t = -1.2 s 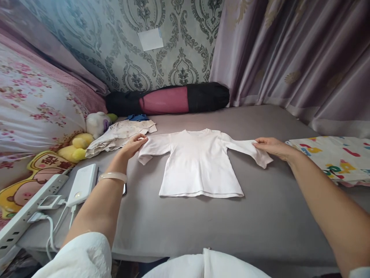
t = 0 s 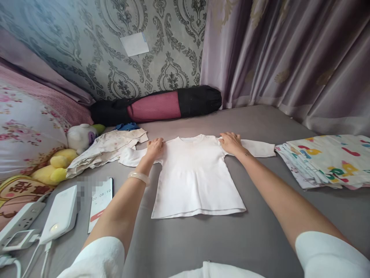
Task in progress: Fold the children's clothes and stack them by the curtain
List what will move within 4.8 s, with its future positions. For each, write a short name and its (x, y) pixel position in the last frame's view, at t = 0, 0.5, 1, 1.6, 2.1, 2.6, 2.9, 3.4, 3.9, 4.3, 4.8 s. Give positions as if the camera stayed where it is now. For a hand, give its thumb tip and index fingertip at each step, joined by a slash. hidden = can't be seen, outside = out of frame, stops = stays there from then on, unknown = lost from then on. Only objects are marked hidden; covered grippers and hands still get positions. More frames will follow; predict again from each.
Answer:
left hand: (162, 144)/(163, 143) (164, 142)/(164, 142) (159, 152)/(155, 148) (165, 183)/(160, 187) (168, 193)/(160, 174) (164, 188)/(164, 186) (166, 168)/(164, 167) (163, 160)/(160, 158) (162, 163)/(163, 158) (161, 164)/(162, 160) (195, 178)/(192, 166)
right hand: (221, 139)/(220, 137) (223, 138)/(224, 139) (229, 145)/(227, 143) (226, 183)/(232, 187) (224, 192)/(219, 176) (230, 193)/(224, 188) (228, 164)/(225, 160) (224, 154)/(225, 153) (224, 157)/(219, 154) (227, 159)/(222, 156) (202, 177)/(201, 163)

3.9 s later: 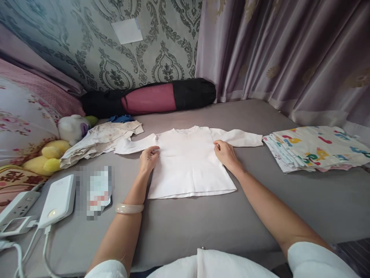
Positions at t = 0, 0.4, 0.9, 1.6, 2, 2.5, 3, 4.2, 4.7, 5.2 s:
left hand: (158, 153)/(159, 148) (157, 153)/(158, 150) (189, 166)/(187, 155) (195, 189)/(197, 172) (192, 186)/(197, 180) (186, 145)/(181, 138) (180, 135)/(174, 130) (188, 130)/(188, 131) (187, 128)/(188, 128) (198, 134)/(196, 131)
right hand: (217, 146)/(213, 144) (219, 148)/(215, 146) (196, 164)/(196, 153) (197, 178)/(193, 165) (201, 184)/(194, 174) (190, 145)/(192, 138) (192, 134)/(196, 127) (188, 172)/(189, 158) (187, 172)/(189, 158) (213, 150)/(208, 152)

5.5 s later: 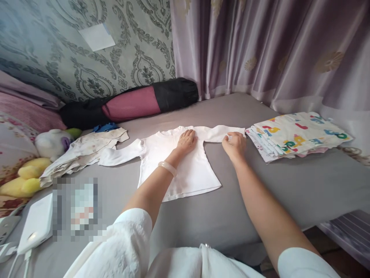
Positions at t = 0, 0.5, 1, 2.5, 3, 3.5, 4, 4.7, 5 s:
left hand: (196, 138)/(196, 133) (198, 139)/(197, 132) (199, 139)/(196, 132) (200, 143)/(196, 128) (196, 137)/(196, 130) (163, 138)/(163, 136) (162, 143)/(155, 134) (161, 149)/(162, 135) (162, 146)/(158, 137)
right hand: (227, 137)/(226, 134) (229, 140)/(236, 138) (233, 134)/(233, 132) (197, 115)/(196, 108) (188, 123)/(188, 121) (181, 127)/(179, 123) (167, 143)/(163, 137) (172, 144)/(174, 137) (168, 146)/(172, 139)

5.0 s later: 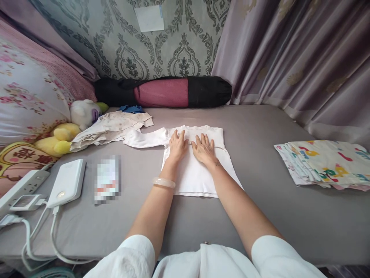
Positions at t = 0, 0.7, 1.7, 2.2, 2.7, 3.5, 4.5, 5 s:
left hand: (186, 140)/(184, 131) (185, 142)/(186, 138) (184, 143)/(186, 137) (185, 143)/(186, 138) (179, 136)/(179, 132) (141, 133)/(141, 130) (138, 137)/(134, 139) (141, 132)/(140, 138)
right hand: (193, 142)/(197, 136) (207, 136)/(216, 131) (204, 139)/(210, 133) (199, 132)/(205, 127) (193, 139)/(197, 132) (173, 139)/(177, 133) unknown

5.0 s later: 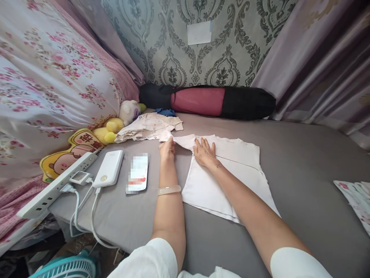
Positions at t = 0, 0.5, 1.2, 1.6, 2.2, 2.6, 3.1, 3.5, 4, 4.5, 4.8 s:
left hand: (173, 136)/(171, 142) (168, 126)/(170, 125) (200, 121)/(197, 129) (223, 137)/(218, 140) (227, 155)/(235, 150) (228, 154)/(227, 148) (221, 153)/(218, 145) (222, 153)/(218, 145) (216, 150)/(215, 144) (217, 151)/(214, 144) (219, 152)/(216, 144)
right hand: (195, 146)/(196, 140) (193, 146)/(197, 139) (225, 137)/(216, 138) (236, 144)/(226, 144) (243, 141)/(232, 141) (242, 142)/(239, 141) (249, 143)/(251, 143) (245, 143)/(250, 137) (221, 154)/(219, 145) (221, 155)/(218, 147) (225, 153)/(225, 145)

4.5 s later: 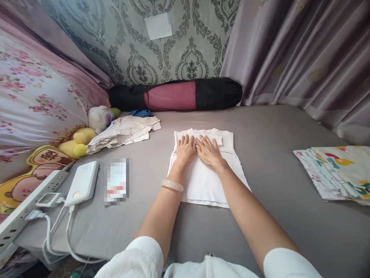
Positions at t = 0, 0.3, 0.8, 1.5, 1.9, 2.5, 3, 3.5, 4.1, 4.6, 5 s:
left hand: (195, 143)/(192, 137) (197, 144)/(194, 137) (192, 138)/(184, 133) (197, 141)/(190, 134) (198, 143)/(192, 136) (191, 141)/(183, 137) (188, 141)/(179, 137) (173, 147)/(172, 151) (172, 155)/(172, 154) stops
right hand: (198, 146)/(196, 139) (202, 144)/(202, 137) (202, 145)/(203, 137) (204, 143)/(205, 135) (204, 143)/(205, 136) (206, 142)/(211, 136) (208, 143)/(215, 136) (230, 148)/(230, 142) (234, 157)/(234, 153) (233, 159)/(233, 157) (234, 158)/(233, 158)

